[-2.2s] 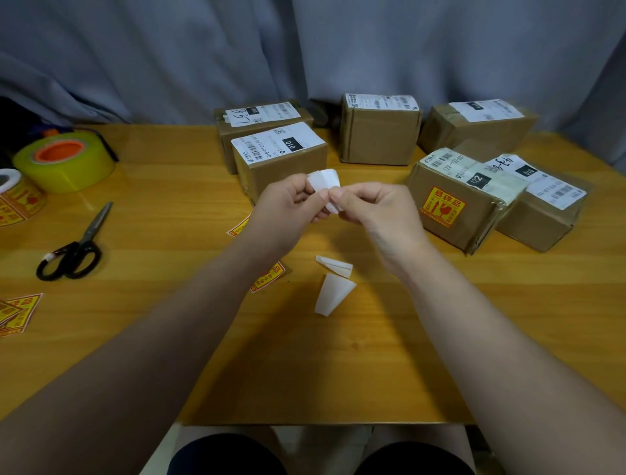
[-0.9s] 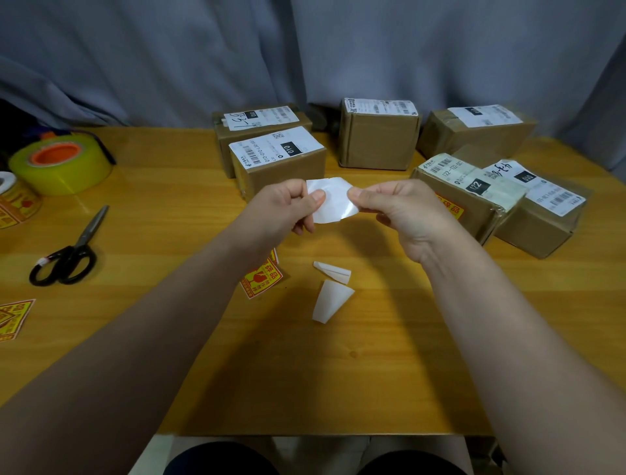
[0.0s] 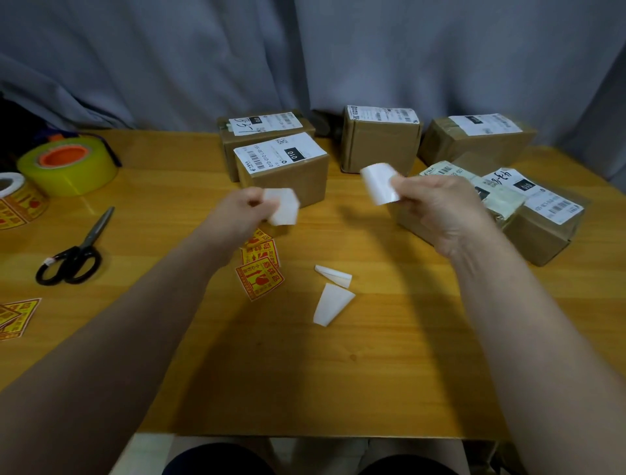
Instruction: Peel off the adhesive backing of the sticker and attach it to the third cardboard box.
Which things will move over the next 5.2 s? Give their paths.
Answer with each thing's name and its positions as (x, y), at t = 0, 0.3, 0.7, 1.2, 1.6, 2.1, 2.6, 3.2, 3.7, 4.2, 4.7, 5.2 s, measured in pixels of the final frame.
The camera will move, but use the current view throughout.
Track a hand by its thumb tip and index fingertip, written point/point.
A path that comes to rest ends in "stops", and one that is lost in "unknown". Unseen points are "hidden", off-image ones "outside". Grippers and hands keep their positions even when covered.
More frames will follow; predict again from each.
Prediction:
yellow and red fragile sticker: (380, 183) (378, 183) (377, 205) (350, 214) (340, 211) (314, 198) (321, 184) (331, 181) (329, 180) (329, 179) (328, 177) (323, 180)
white sticker backing paper: (281, 206) (329, 230) (362, 268) (348, 259) stops
cardboard box with 010 shipping label: (283, 169) (283, 169) (283, 169) (283, 169) (283, 169) (283, 169) (303, 175) (331, 186) (330, 185) (331, 184) (330, 182) (325, 191)
left hand: (279, 200)/(281, 213) (326, 216)/(334, 215) (366, 279)/(361, 282) (350, 225)/(335, 210) (318, 217)/(315, 214) (300, 178)/(297, 180) (283, 160)/(284, 146) (309, 150)/(315, 152) (323, 158)/(317, 151) (324, 161)/(316, 149) (321, 156)/(316, 147) (324, 186)/(310, 158)
right hand: (385, 181)/(387, 190) (382, 180)/(382, 187) (383, 195)/(392, 184) (349, 198)/(375, 180) (354, 203)/(356, 192) (317, 187)/(319, 191) (321, 175)/(320, 180) (332, 158)/(329, 176) (332, 158)/(330, 172) (334, 158)/(335, 187) (336, 158)/(365, 176) (325, 169)/(349, 154)

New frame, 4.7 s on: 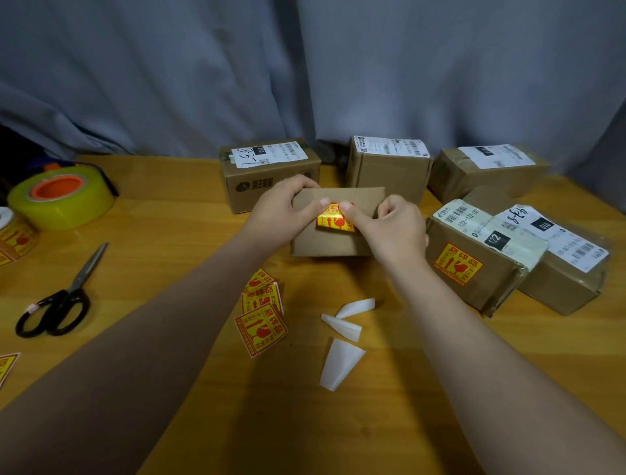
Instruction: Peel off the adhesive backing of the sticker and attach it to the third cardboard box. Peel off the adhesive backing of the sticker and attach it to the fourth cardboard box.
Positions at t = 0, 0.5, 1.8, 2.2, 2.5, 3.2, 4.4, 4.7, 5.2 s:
yellow and red fragile sticker: (335, 217) (330, 218) (331, 252) (333, 267) (351, 263) hidden (387, 278) stops
cardboard box with 010 shipping label: (337, 222) (332, 229) (333, 251) (338, 264) (368, 244) (407, 253) (399, 270) stops
yellow and red fragile sticker: (261, 329) (261, 329) (261, 329) (261, 329) (261, 329) (261, 329) (286, 310) (296, 286) (354, 285)
left hand: (329, 197)/(323, 185) (332, 229)/(316, 195) (327, 220)/(313, 203) (316, 226)/(315, 217) (336, 235)/(346, 210) (301, 230)/(307, 218) (288, 311)/(280, 289) (293, 278)/(290, 276) (325, 267)/(327, 273)
right hand: (344, 198)/(376, 217) (333, 210)/(358, 191) (329, 250)/(365, 207) (356, 261)/(370, 220) (384, 228)/(393, 224) (365, 227)/(362, 219) (278, 314)/(296, 271) (299, 270)/(303, 273) (343, 256)/(337, 255)

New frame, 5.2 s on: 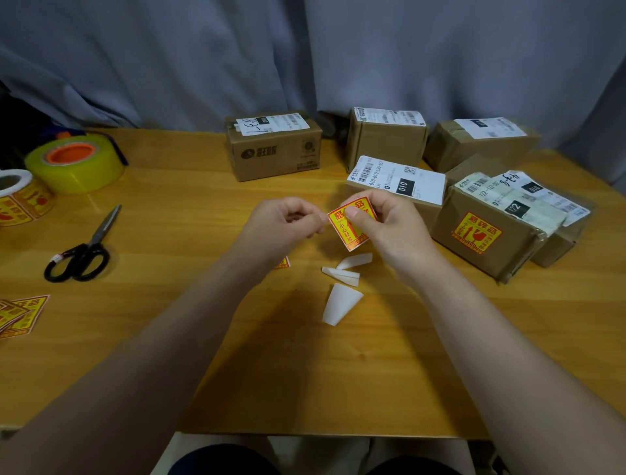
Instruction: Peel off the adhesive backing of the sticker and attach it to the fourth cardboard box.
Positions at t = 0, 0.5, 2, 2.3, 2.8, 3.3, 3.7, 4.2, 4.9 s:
yellow and red fragile sticker: (353, 223) (355, 226) (331, 215) (330, 217) (328, 218) (324, 214) (325, 215) (323, 219) (323, 209)
right hand: (344, 207)/(338, 203) (342, 209)/(337, 210) (334, 216)/(329, 198) (336, 213)/(330, 196) (331, 212)/(326, 195) (331, 218)/(325, 205) (331, 217)/(324, 206) (329, 216)/(324, 209) (335, 213)/(330, 213)

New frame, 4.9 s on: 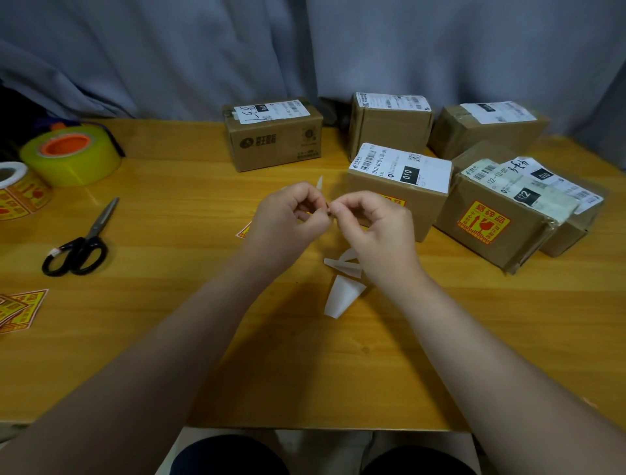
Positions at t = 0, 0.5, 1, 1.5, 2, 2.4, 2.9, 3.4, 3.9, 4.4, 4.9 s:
yellow and red fragile sticker: (324, 199) (324, 194) (331, 195) (331, 197) (333, 205) (337, 206) (338, 217) (340, 215) (339, 211) (339, 209) (342, 197)
white sticker backing paper: hidden hidden (330, 196) (331, 198) (332, 205) (334, 206) (336, 217) (338, 213) (334, 207) (335, 206) (331, 192)
left hand: (328, 212)/(331, 213) (336, 207)/(337, 205) (327, 205)/(332, 209) (329, 205)/(333, 210) (341, 205)/(336, 207) (331, 205)/(333, 211) (338, 213)/(337, 223) (341, 199)/(341, 212) (330, 205)/(332, 211) (333, 199)/(332, 209) (344, 186)/(343, 206)
right hand: (336, 203)/(331, 203) (337, 201)/(331, 201) (345, 197)/(332, 201) (340, 200)/(333, 205) (339, 203)/(333, 205) (344, 203)/(337, 203) (337, 206)/(334, 210) (341, 201)/(337, 207) (343, 200)/(336, 205) (338, 198)/(332, 207) (350, 182)/(341, 194)

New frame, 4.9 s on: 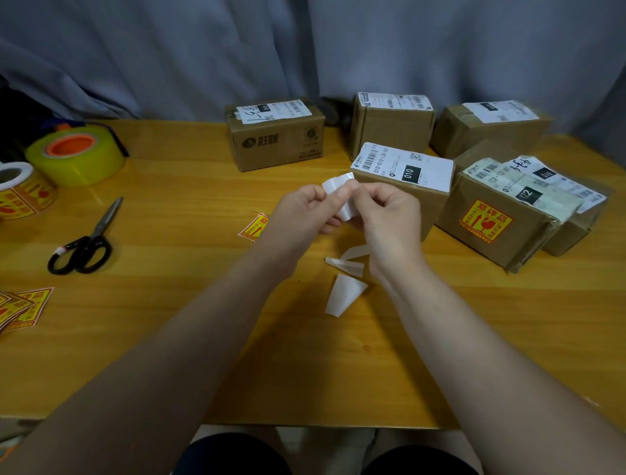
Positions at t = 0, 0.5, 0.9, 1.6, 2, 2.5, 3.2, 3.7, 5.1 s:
yellow and red fragile sticker: (343, 196) (342, 201) (344, 203) (358, 189) (358, 189) (381, 177) (372, 178) (319, 142) (283, 149)
white sticker backing paper: (333, 191) (327, 199) (325, 201) (319, 190) (318, 188) (320, 211) (336, 266) stops
cardboard box with printed logo: (275, 133) (275, 133) (275, 133) (275, 133) (275, 133) (275, 133) (275, 133) (275, 133) (273, 152)
left hand: (346, 185)/(344, 205) (332, 187)/(327, 205) (328, 190)/(323, 206) (314, 180)/(307, 195) (313, 177)/(309, 193) (327, 190)/(319, 197) (366, 211)/(351, 183) (310, 147)/(313, 148) (233, 119)/(237, 124)
right hand: (351, 181)/(342, 193) (347, 184)/(336, 202) (350, 186)/(343, 210) (365, 175)/(364, 202) (373, 174)/(376, 202) (396, 160)/(391, 176) (381, 171)/(400, 148) (380, 136)/(381, 117) (278, 136)/(285, 152)

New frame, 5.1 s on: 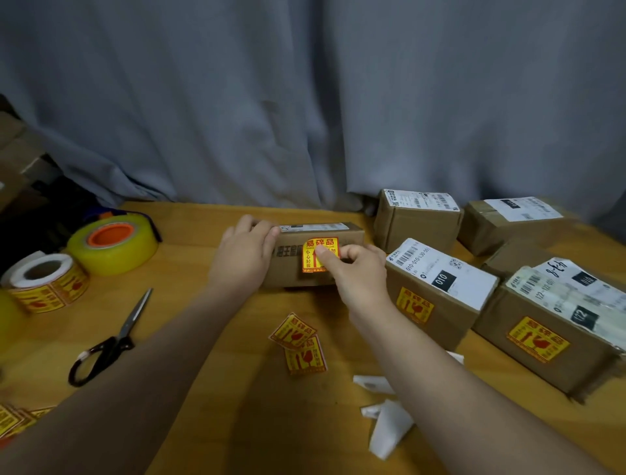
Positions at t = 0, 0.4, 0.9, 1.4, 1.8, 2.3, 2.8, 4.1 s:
yellow and red fragile sticker: (320, 255) (330, 249) (332, 246) (327, 246) (328, 247) (329, 246) (329, 245) (322, 251)
cardboard box with printed logo: (308, 255) (316, 249) (320, 249) (320, 248) (320, 247) (319, 247) (319, 246) (309, 250)
left hand: (273, 225)/(273, 225) (287, 215)/(283, 219) (304, 217)/(290, 218) (321, 229)/(289, 218) (320, 226)/(288, 217) (318, 225)/(289, 221) (317, 222)/(291, 219) (312, 267)/(289, 222)
right hand: (317, 244)/(321, 256) (327, 240)/(326, 253) (329, 236)/(330, 252) (326, 234)/(330, 255) (327, 236)/(331, 251) (324, 229)/(341, 255) (336, 226)/(364, 255) (326, 263)/(339, 226)

